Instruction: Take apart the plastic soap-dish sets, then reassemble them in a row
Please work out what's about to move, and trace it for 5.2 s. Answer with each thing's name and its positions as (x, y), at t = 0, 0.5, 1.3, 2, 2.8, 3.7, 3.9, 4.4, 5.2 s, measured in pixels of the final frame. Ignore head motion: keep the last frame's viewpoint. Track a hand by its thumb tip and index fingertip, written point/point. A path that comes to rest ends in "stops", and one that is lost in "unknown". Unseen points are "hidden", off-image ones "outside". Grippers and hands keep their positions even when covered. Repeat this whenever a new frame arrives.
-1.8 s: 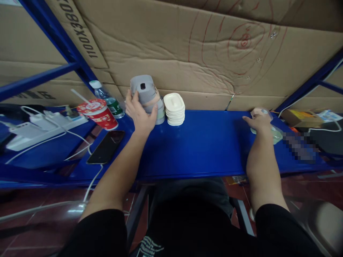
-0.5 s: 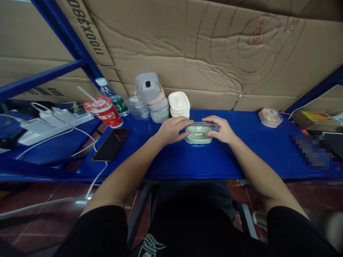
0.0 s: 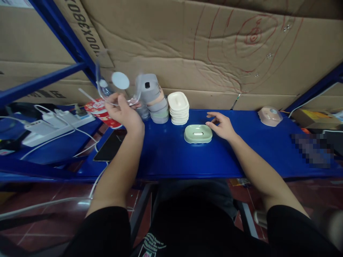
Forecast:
green soap-dish shell: (198, 133) (198, 133) (198, 134) (196, 132) (198, 128) (204, 123) (204, 122) (150, 73) (176, 128)
clear plastic lid: (120, 82) (122, 88) (129, 102) (134, 103) stops
cream soap-dish tray: hidden hidden hidden (197, 141) (199, 137) (200, 140) (200, 140) (200, 140) (204, 130)
left hand: (115, 94)/(120, 95) (110, 93)/(126, 100) (139, 97)/(139, 102) (191, 144)/(193, 125) (189, 139)/(190, 126) (193, 139)/(195, 120) (193, 136)/(195, 124) (159, 106)/(147, 95) (182, 137)/(164, 135)
right hand: (206, 123)/(206, 114) (204, 124)/(204, 117) (202, 146)/(196, 125) (199, 142)/(195, 122) (202, 134)/(200, 118) (217, 111)/(215, 117) (218, 110)/(216, 117) (201, 130)/(201, 122) (206, 131)/(202, 125)

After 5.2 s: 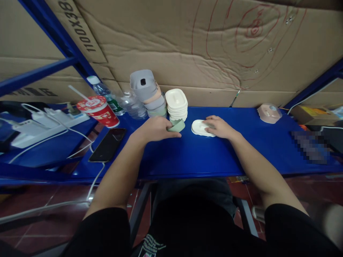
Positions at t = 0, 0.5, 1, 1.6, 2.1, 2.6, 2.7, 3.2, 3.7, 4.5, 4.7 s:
green soap-dish shell: (175, 126) (164, 128) (153, 128) stops
cream soap-dish tray: (204, 128) (194, 134) (194, 134) (187, 130) (185, 130) (185, 129) (184, 129) stops
pink soap-dish shell: (269, 114) (269, 114) (269, 114) (249, 115) (223, 117) (215, 122) (214, 123) (209, 124) stops
clear plastic lid: (270, 111) (270, 111) (270, 111) (250, 112) (223, 114) (216, 119) (214, 119) (213, 109) (188, 121) (190, 126) (190, 131)
left hand: (181, 136)/(163, 134) (182, 141)/(171, 137) (191, 145)/(189, 138) (184, 139)/(180, 137) (180, 137)/(180, 133) (183, 139)/(181, 134) (183, 139)/(180, 134) (185, 136)/(182, 131) (182, 121)/(182, 118) (178, 121)/(178, 119) (181, 124)/(180, 124)
right hand: (205, 129)/(201, 123) (195, 136)/(191, 130) (233, 110)/(245, 99) (243, 111)/(255, 107) (225, 122)/(224, 112) unknown

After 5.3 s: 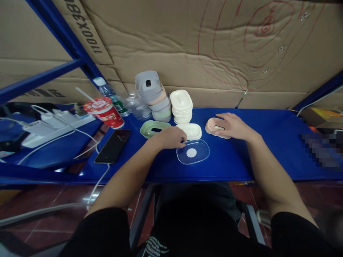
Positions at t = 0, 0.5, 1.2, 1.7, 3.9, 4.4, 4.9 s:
pink soap-dish shell: (218, 128) (211, 127) (208, 120) (218, 112) (152, 128) stops
cream soap-dish tray: hidden hidden (194, 127) (163, 110) (190, 130) (192, 127) (192, 127)
left hand: (183, 144)/(183, 145) (192, 140)/(191, 125) (197, 139)/(192, 110) (171, 132)/(145, 88) (150, 120)/(137, 127) (173, 114)/(168, 118) (204, 165)/(206, 146)
right hand: (214, 133)/(213, 118) (214, 139)/(210, 117) (210, 138)/(207, 110) (228, 111)/(212, 109) (201, 162)/(190, 140) (209, 125)/(207, 115) (209, 131)/(209, 121)

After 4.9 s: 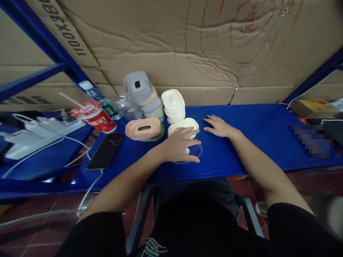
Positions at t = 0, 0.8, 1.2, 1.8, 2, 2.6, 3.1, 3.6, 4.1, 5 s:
cream soap-dish tray: (179, 133) hidden hidden hidden hidden hidden (190, 134) (195, 129) (186, 133) (182, 131)
cream soap-dish tray: (184, 126) (184, 126) (184, 126) (184, 126) (184, 126) (184, 126) (192, 126) (203, 120) (217, 122) (215, 136)
left hand: (199, 163)/(201, 144) (199, 153)/(198, 142) (194, 149)/(193, 139) (192, 153)/(193, 139) (191, 152)/(193, 139) (190, 152)/(193, 139) (190, 154)/(193, 130) (190, 152)/(191, 126) (184, 145)/(177, 137) (161, 133)/(154, 130)

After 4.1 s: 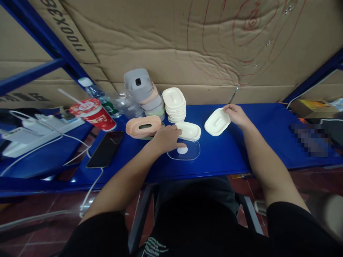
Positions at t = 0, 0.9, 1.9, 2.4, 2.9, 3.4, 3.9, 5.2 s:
cream soap-dish tray: (188, 131) (177, 128) stops
pink soap-dish shell: (144, 126) (140, 126) (207, 120) (212, 133) (208, 134) (204, 135) stops
cream soap-dish tray: (218, 121) (216, 135) (204, 143) stops
left hand: (185, 144)/(178, 135) (162, 132)/(155, 129) (200, 137)/(194, 132) (199, 156)/(200, 143) (195, 152)/(195, 132) (196, 152)/(195, 138) (196, 152)/(194, 138) (197, 155)/(199, 139)
right hand: (223, 111)/(222, 111) (223, 128)/(226, 129) (211, 138)/(207, 107) (219, 144)/(209, 129) unknown

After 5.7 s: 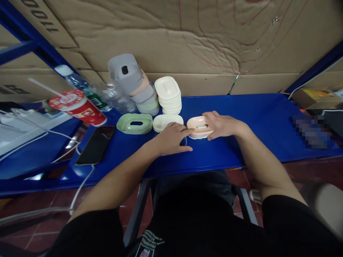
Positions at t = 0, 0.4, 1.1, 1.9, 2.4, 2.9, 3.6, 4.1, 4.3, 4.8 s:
pink soap-dish shell: (200, 126) (200, 127) (201, 127) (202, 125) (202, 125) (200, 128) (212, 114) (245, 100) (252, 99) (256, 102)
clear plastic lid: (181, 143) (181, 143) (179, 143) (181, 135) (197, 120) (201, 125) (214, 112) (246, 98) (253, 96) (258, 99)
left hand: (194, 149)/(195, 131) (194, 149)/(194, 131) (189, 155)/(191, 128) (191, 159)/(193, 127) (193, 135)/(189, 113) (190, 136)/(193, 126) (193, 143)/(194, 124) (191, 145)/(192, 128) (190, 141)/(191, 125) (188, 134)/(184, 122)
right hand: (209, 140)/(202, 116) (208, 142)/(199, 114) (207, 141)/(199, 112) (193, 163)/(185, 106) (203, 141)/(194, 102) (208, 137)/(195, 114) (214, 125)/(210, 102) (242, 104)/(246, 97) (249, 103)/(256, 95) (239, 100)/(243, 96)

